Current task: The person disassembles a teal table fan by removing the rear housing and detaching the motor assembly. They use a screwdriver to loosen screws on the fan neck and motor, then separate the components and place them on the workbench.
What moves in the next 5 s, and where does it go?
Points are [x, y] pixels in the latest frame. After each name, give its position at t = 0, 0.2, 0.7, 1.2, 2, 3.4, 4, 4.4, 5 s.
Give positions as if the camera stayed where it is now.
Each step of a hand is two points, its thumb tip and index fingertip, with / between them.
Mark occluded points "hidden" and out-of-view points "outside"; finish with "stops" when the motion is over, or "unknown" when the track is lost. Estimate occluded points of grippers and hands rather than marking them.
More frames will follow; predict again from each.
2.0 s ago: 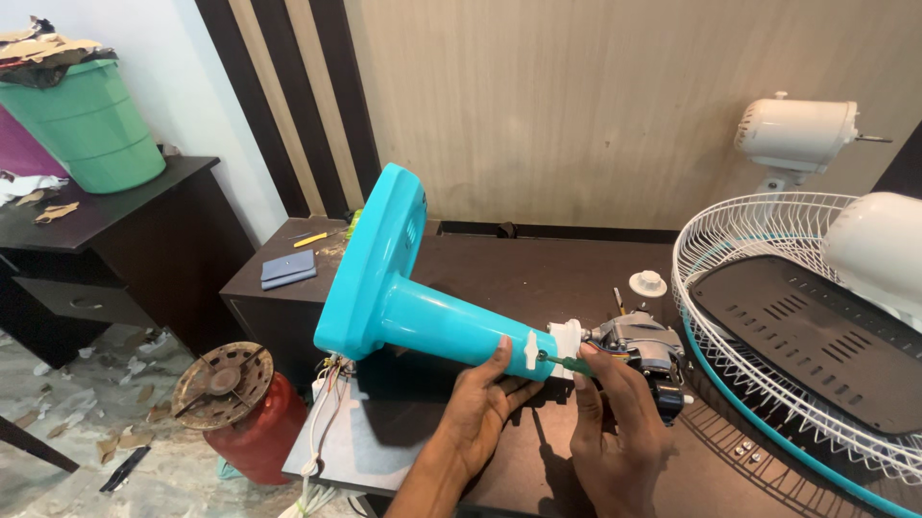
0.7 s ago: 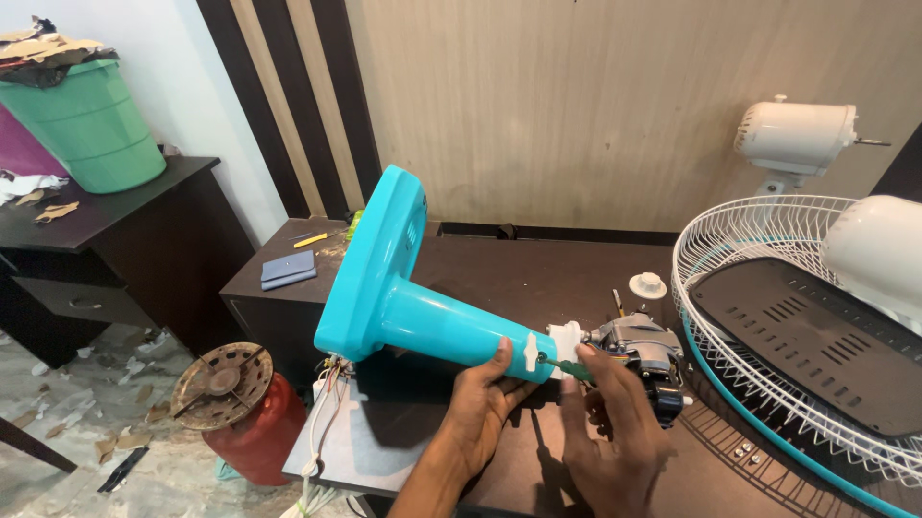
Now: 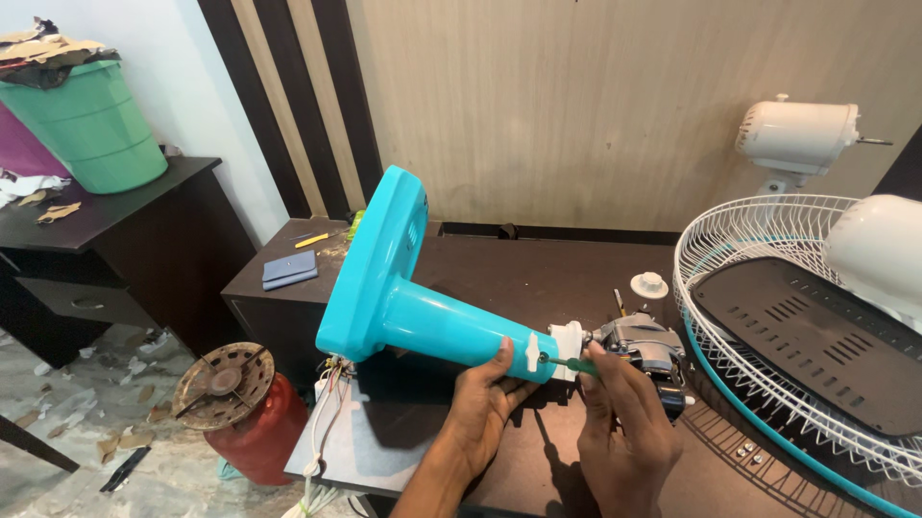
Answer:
small round metal nut: hidden hidden hidden hidden hidden [605, 343] [601, 340] [674, 368] hidden
left hand: [504, 336]/[517, 348] [505, 335]/[517, 347] [506, 351]/[517, 363] [529, 298]/[519, 302] [535, 325]/[540, 315] [593, 340]/[604, 333] [583, 344]/[597, 344] [581, 343]/[593, 331] [584, 349]/[593, 340]
right hand: [580, 375]/[591, 345] [581, 381]/[592, 350] [580, 382]/[592, 351] [576, 384]/[593, 353] [578, 380]/[592, 350] [604, 380]/[623, 361] [601, 377]/[595, 352] [671, 380]/[685, 363] [728, 461]/[741, 450]

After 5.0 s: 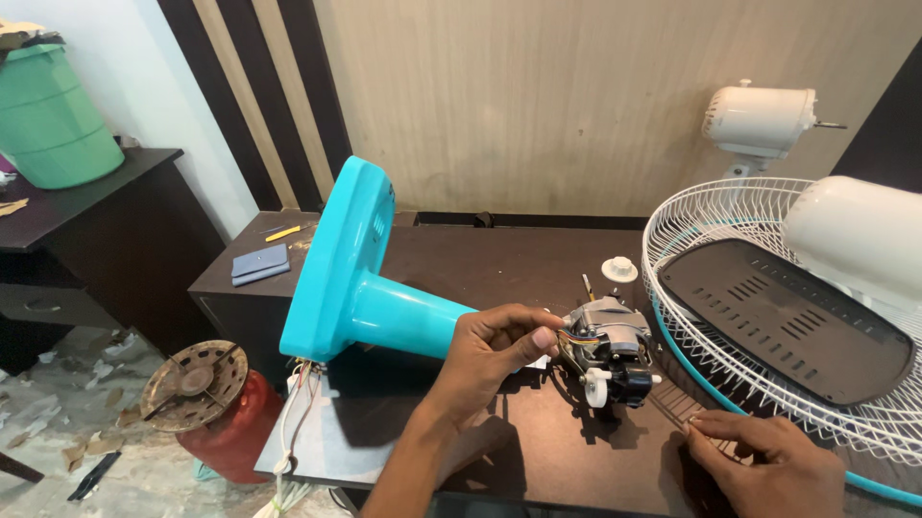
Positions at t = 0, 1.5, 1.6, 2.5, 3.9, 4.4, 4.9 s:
green screwdriver: hidden hidden hidden [543, 372] [553, 387] [563, 390] [573, 394]
left hand: [548, 334]/[558, 325] [548, 368]/[545, 328] [563, 391]/[552, 333] [484, 383]/[511, 326] stops
right hand: [691, 436]/[702, 424] [577, 394]/[595, 353] [538, 389]/[554, 349] [534, 381]/[549, 357] [542, 381]/[535, 353] [513, 370]/[516, 349] [511, 370]/[518, 354]

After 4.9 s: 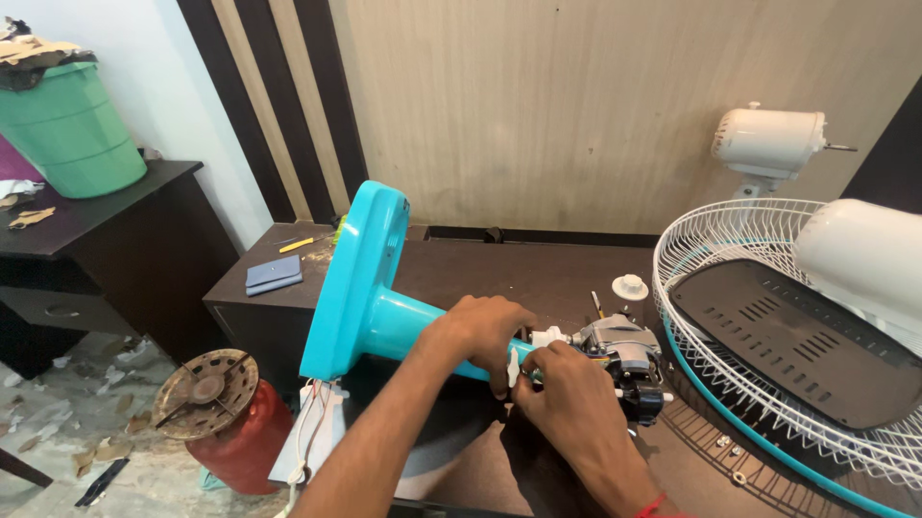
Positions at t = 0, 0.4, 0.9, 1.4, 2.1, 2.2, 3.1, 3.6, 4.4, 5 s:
green screwdriver: [584, 406] [592, 409] [710, 494] hidden hidden hidden hidden [858, 499] [685, 401] [536, 359]
long brass bolt: hidden [547, 386] [649, 443] [708, 457] [702, 459] [703, 458] [720, 445] [721, 454] stops
left hand: [496, 394]/[527, 334] [502, 394]/[523, 340] [504, 407]/[518, 339] [503, 407]/[516, 338] [505, 406]/[518, 338] [504, 406]/[517, 338] [504, 405]/[518, 338] [501, 405]/[514, 346] [505, 406]/[519, 338] [506, 396]/[501, 328]
right hand: [521, 380]/[528, 365] [549, 403]/[555, 383] [653, 479]/[656, 465] [728, 502]/[717, 481] [733, 498]/[748, 483] [720, 497]/[734, 480] [752, 485]/[752, 473] [781, 457]/[795, 422] [659, 407]/[643, 372] [514, 380]/[528, 342]

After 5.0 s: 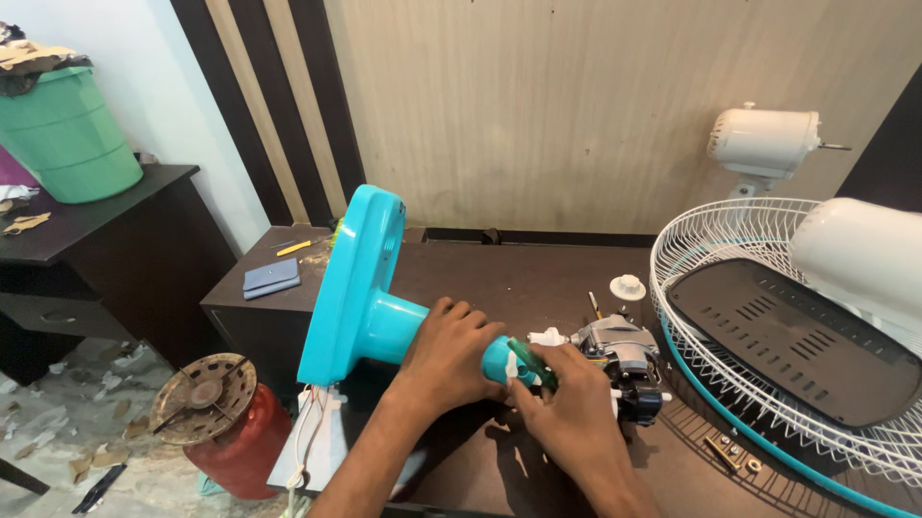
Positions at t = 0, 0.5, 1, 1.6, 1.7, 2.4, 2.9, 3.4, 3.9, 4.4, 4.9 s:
green screwdriver: [533, 361] [567, 463] [658, 470] [672, 451] stops
left hand: [504, 399]/[498, 331] [515, 401]/[497, 328] [511, 403]/[496, 329] [516, 404]/[495, 327] [514, 403]/[495, 327] [473, 403]/[508, 339] [453, 364]/[484, 323] [453, 368]/[483, 327] stops
right hand: [512, 382]/[525, 345] [587, 489]/[566, 454] [692, 481]/[646, 452] [596, 438]/[582, 419] [544, 430]/[543, 392] [501, 381]/[515, 352] [500, 381]/[515, 360] [500, 386]/[508, 358] [500, 383]/[506, 352] [513, 398]/[502, 386] [501, 394]/[518, 359]

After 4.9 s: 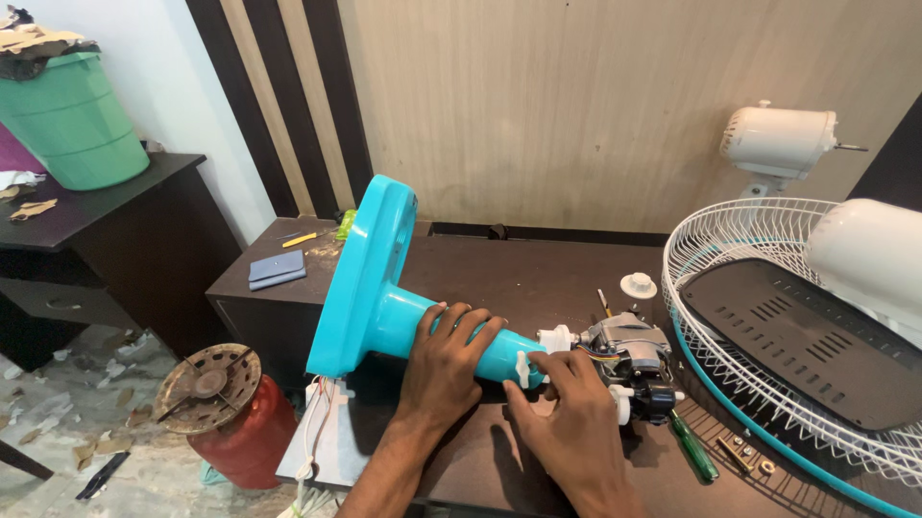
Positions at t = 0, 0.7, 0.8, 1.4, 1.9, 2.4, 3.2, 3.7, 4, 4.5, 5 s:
right hand: [514, 390]/[532, 356] [538, 382]/[525, 368] [531, 388]/[534, 348] [527, 374]/[514, 378] [519, 385]/[519, 346] [542, 389]/[529, 365] [526, 376]/[532, 355] [530, 386]/[525, 389] [513, 386]/[529, 340] [533, 378]/[514, 375] [520, 390]/[520, 347]

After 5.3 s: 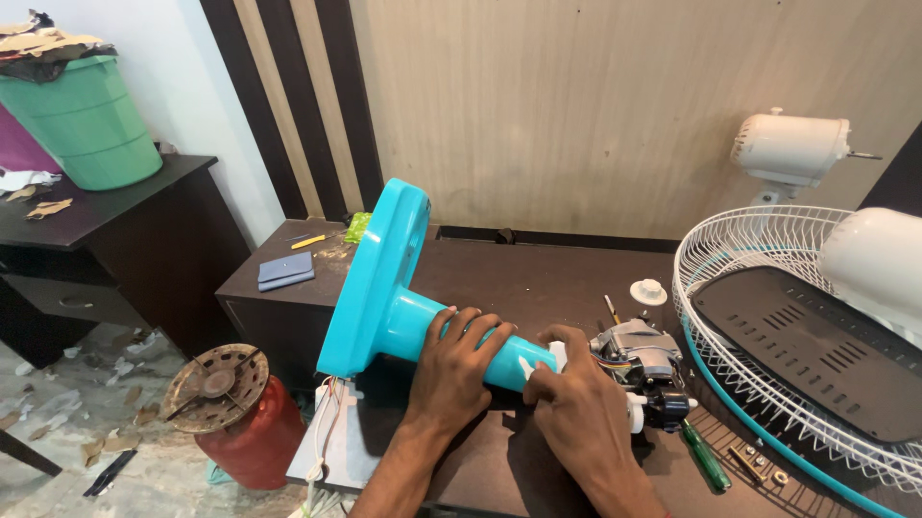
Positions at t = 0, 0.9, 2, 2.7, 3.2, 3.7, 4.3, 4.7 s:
white wing knob screw: [527, 371] [532, 380] [532, 377] [605, 377] [771, 448] [845, 502] [820, 503] [798, 473]
right hand: [540, 389]/[533, 393] [545, 374]/[521, 368] [521, 387]/[537, 342] [596, 389]/[603, 370] [764, 455]/[791, 449] [825, 495]/[840, 494] [805, 503]/[825, 500] [793, 490]/[826, 483]

